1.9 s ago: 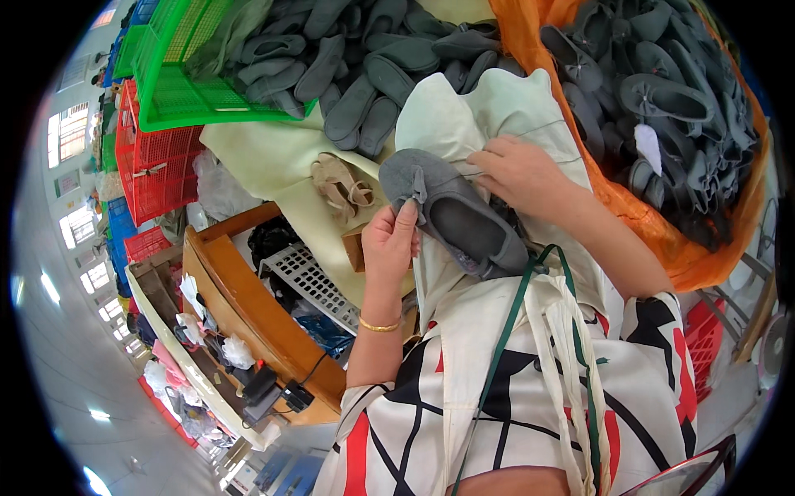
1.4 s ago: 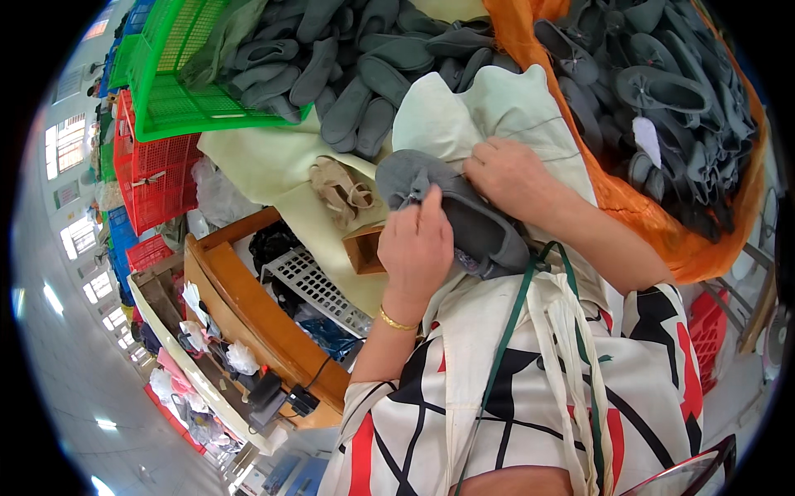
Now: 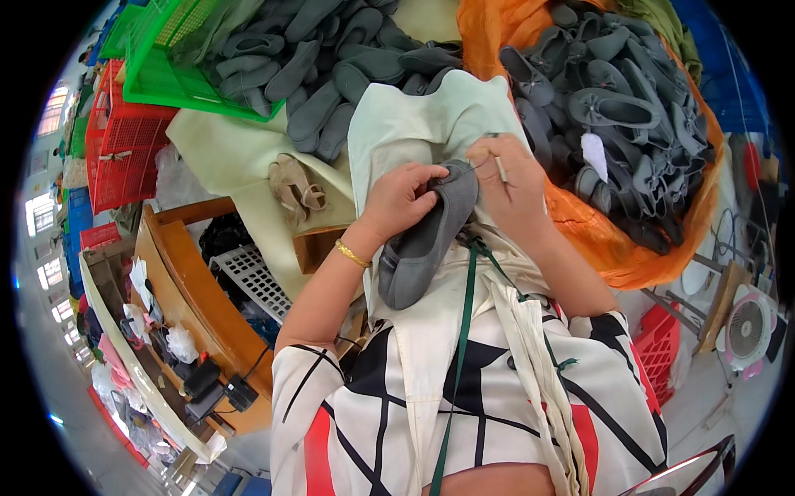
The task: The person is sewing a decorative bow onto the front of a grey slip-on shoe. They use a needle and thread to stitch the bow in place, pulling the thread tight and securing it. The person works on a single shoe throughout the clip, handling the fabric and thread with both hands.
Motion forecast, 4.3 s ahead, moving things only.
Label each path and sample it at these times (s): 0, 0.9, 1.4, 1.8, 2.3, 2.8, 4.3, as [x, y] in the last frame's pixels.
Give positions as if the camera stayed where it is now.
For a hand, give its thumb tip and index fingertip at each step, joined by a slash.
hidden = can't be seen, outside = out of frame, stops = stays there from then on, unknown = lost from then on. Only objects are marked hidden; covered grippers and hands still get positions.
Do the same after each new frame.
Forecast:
sewing needle with thread: [501, 171] [579, 204] [443, 173] [432, 181] [661, 204] [659, 208] [444, 167]
left hand: [433, 195]/[440, 178] [441, 186]/[440, 194] [440, 190]/[433, 198] [435, 185]/[434, 190] [423, 181]/[421, 190] [442, 183]/[419, 186] [435, 187]/[433, 194]
right hand: [473, 157]/[475, 159] [574, 217]/[577, 209] [461, 186]/[457, 183] [444, 178]/[443, 174] [674, 209]/[672, 209] [675, 204]/[670, 206] [461, 181]/[457, 175]

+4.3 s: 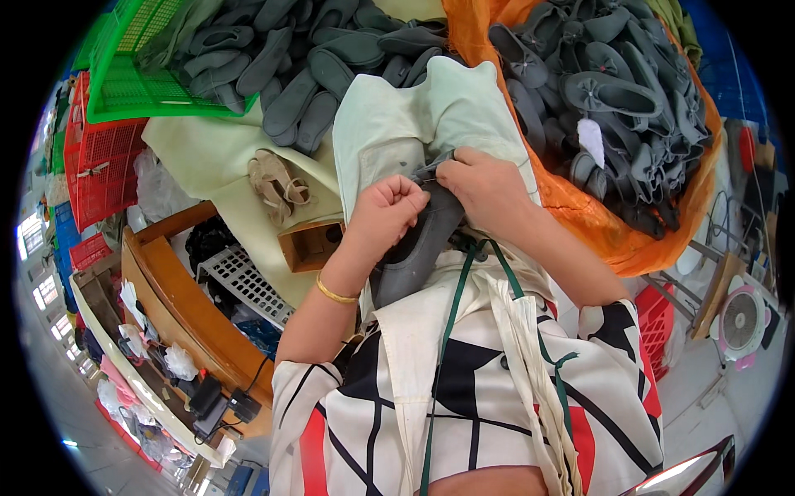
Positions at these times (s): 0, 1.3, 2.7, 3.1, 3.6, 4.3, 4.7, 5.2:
grey slip-on shoe: [420, 236] [425, 231] [427, 232] [428, 234] [424, 239] [429, 238] [432, 228] [430, 210]
sewing needle with thread: [434, 170] [690, 170] [497, 168] [497, 168] [487, 178] [475, 191] [551, 167] hidden
small thread snips: hidden hidden [460, 227] [500, 214] [463, 183] [463, 240] stops
left hand: [424, 193]/[423, 201] [431, 186]/[427, 182] [432, 168]/[429, 171] [434, 171]/[434, 173] [434, 173]/[434, 179] [442, 195]/[441, 196] [450, 217]/[440, 209] [427, 240]/[435, 225]
right hand: [453, 185]/[448, 178] [710, 182]/[704, 184] [459, 252]/[475, 234] [488, 233]/[494, 215] [457, 194]/[475, 185] [481, 203]/[485, 188] [562, 167]/[556, 169] [474, 205]/[492, 203]

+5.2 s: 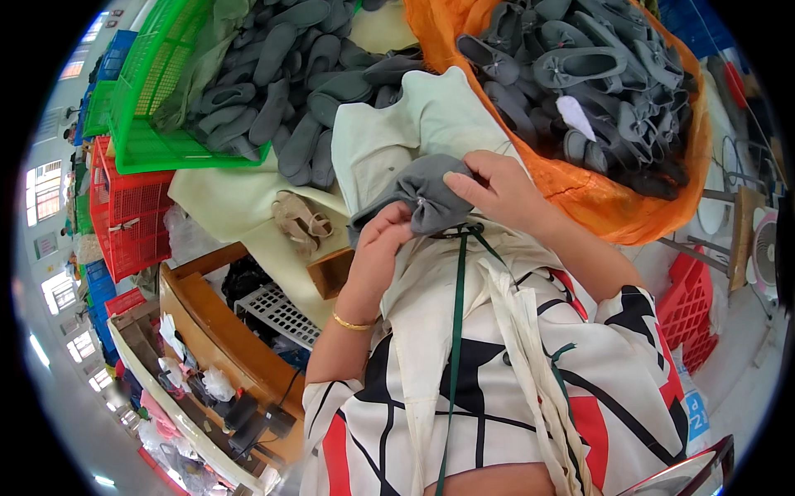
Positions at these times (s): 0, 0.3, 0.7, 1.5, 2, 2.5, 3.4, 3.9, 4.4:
grey slip-on shoe: [416, 196] [409, 201] [405, 211] [402, 210] [396, 186] outside hidden hidden hidden
grey fabric bow: hidden hidden hidden hidden hidden hidden [411, 181] [412, 198] [415, 216]
sewing needle with thread: hidden hidden hidden hidden hidden hidden [468, 152] [433, 176] [438, 180]
left hand: [418, 222]/[424, 209] [411, 218]/[415, 203] [421, 222]/[421, 217] [418, 210]/[418, 217] [414, 205]/[407, 209] [402, 181]/[400, 169] [394, 181]/[395, 184] [389, 195]/[394, 194] [407, 227]/[407, 209]
right hand: [451, 182]/[472, 181] [441, 196]/[467, 193] [433, 196]/[444, 178] [422, 187]/[425, 172] [433, 178]/[441, 172] [537, 27]/[526, 38] [472, 148]/[472, 156] [429, 187]/[429, 190] [444, 189]/[440, 186]

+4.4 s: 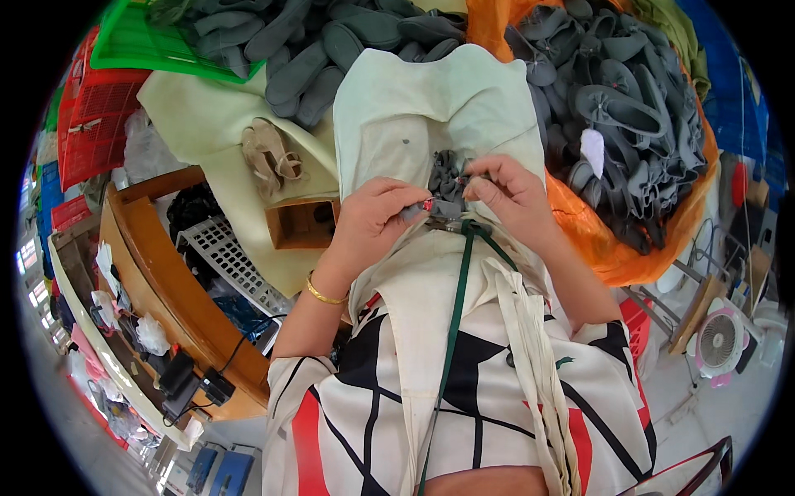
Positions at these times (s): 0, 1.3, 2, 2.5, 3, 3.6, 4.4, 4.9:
grey fabric bow: [431, 207] [434, 246] [434, 234] [435, 235] [434, 235] [426, 226] [431, 199] [404, 185]
sewing needle with thread: [468, 177] [442, 233] [439, 223] [441, 223] [440, 224] [431, 219] hidden hidden
left hand: [416, 215]/[426, 197] [423, 247]/[435, 232] [431, 239]/[435, 224] [433, 240]/[433, 226] [431, 241]/[432, 229] [427, 233]/[429, 222] [435, 214]/[433, 202] [406, 195]/[400, 186]
right hand: [474, 190]/[467, 184] [454, 238]/[447, 238] [450, 235]/[445, 238] [456, 232]/[444, 231] [456, 232]/[441, 229] [436, 220]/[422, 209] [434, 162]/[443, 164] [681, 55]/[674, 61]

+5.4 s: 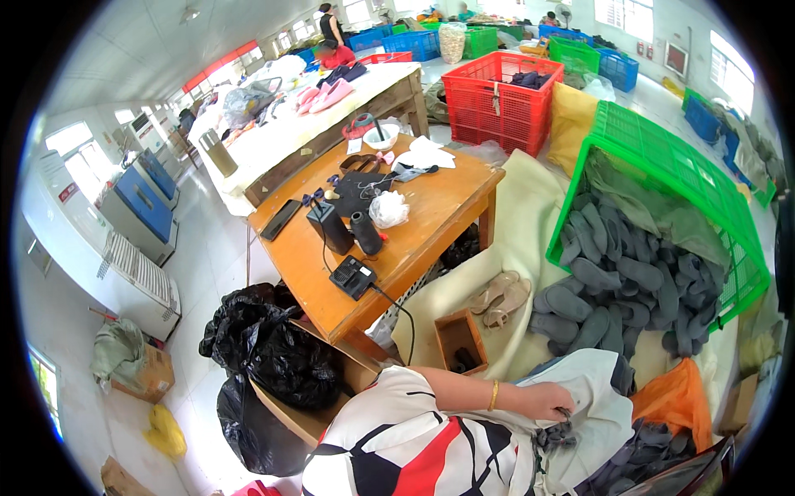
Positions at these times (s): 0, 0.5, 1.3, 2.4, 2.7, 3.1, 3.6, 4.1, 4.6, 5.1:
grey slip-on shoe: hidden hidden hidden [650, 341] [589, 399] [566, 411] [578, 405] stops
grey fabric bow: [563, 413] [572, 437] [611, 444] [619, 432] [623, 436] [606, 411] [611, 417] [565, 412] stops
sewing needle with thread: hidden hidden [611, 448] [619, 438] [621, 443] [605, 419] [608, 428] [591, 424] [582, 419] [579, 419]
left hand: [562, 420]/[567, 415] [568, 439]/[570, 439] [569, 353]/[568, 356] [630, 345]/[636, 331] [546, 401]/[559, 394] [537, 415]/[546, 409] [578, 410]/[584, 403] stops
right hand: outside [571, 448]/[571, 448] [609, 452]/[613, 449] [616, 440]/[620, 439] [619, 444]/[616, 442] [604, 420]/[599, 419] [604, 426]/[601, 425] [590, 428]/[588, 426] [583, 426]/[583, 422] [580, 426]/[577, 425]

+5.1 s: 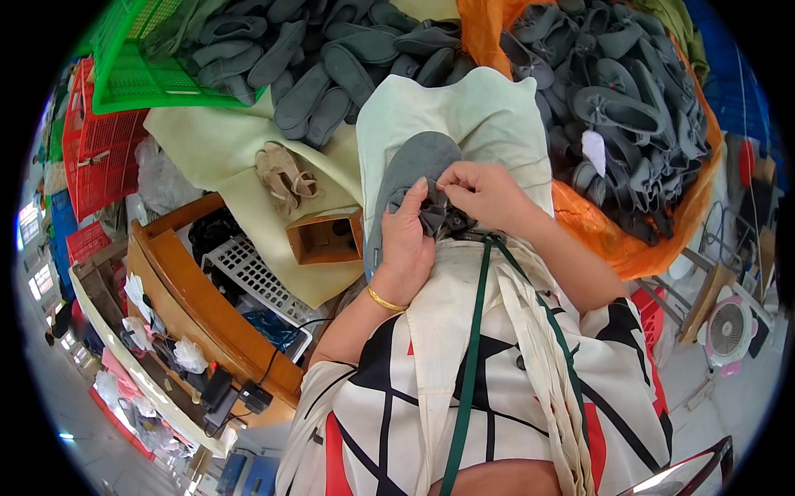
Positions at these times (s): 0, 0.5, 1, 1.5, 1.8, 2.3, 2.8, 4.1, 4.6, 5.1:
grey slip-on shoe: [414, 188] [412, 189] [410, 190] [406, 194] [410, 199] [403, 204] [397, 172] [457, 183] [452, 195] [453, 198]
sewing needle with thread: [439, 187] [439, 187] [437, 189] [425, 163] [429, 170] [445, 160] [479, 156] hidden [681, 206] hidden
left hand: [420, 181]/[417, 178] [418, 184]/[420, 182] [415, 182]/[416, 186] [441, 198]/[442, 186] [445, 179]/[451, 179] [459, 187]/[456, 190] [458, 191]/[441, 190] [463, 227]/[468, 204] [466, 224]/[455, 220] [471, 225]/[460, 211]
right hand: [450, 192]/[447, 190] [449, 192]/[446, 187] [447, 194]/[443, 187] [443, 175]/[443, 168] [441, 170]/[435, 163] [443, 146]/[448, 153] [479, 152]/[484, 159] [652, 175]/[649, 176] [665, 198]/[665, 197] [655, 187]/[656, 183]

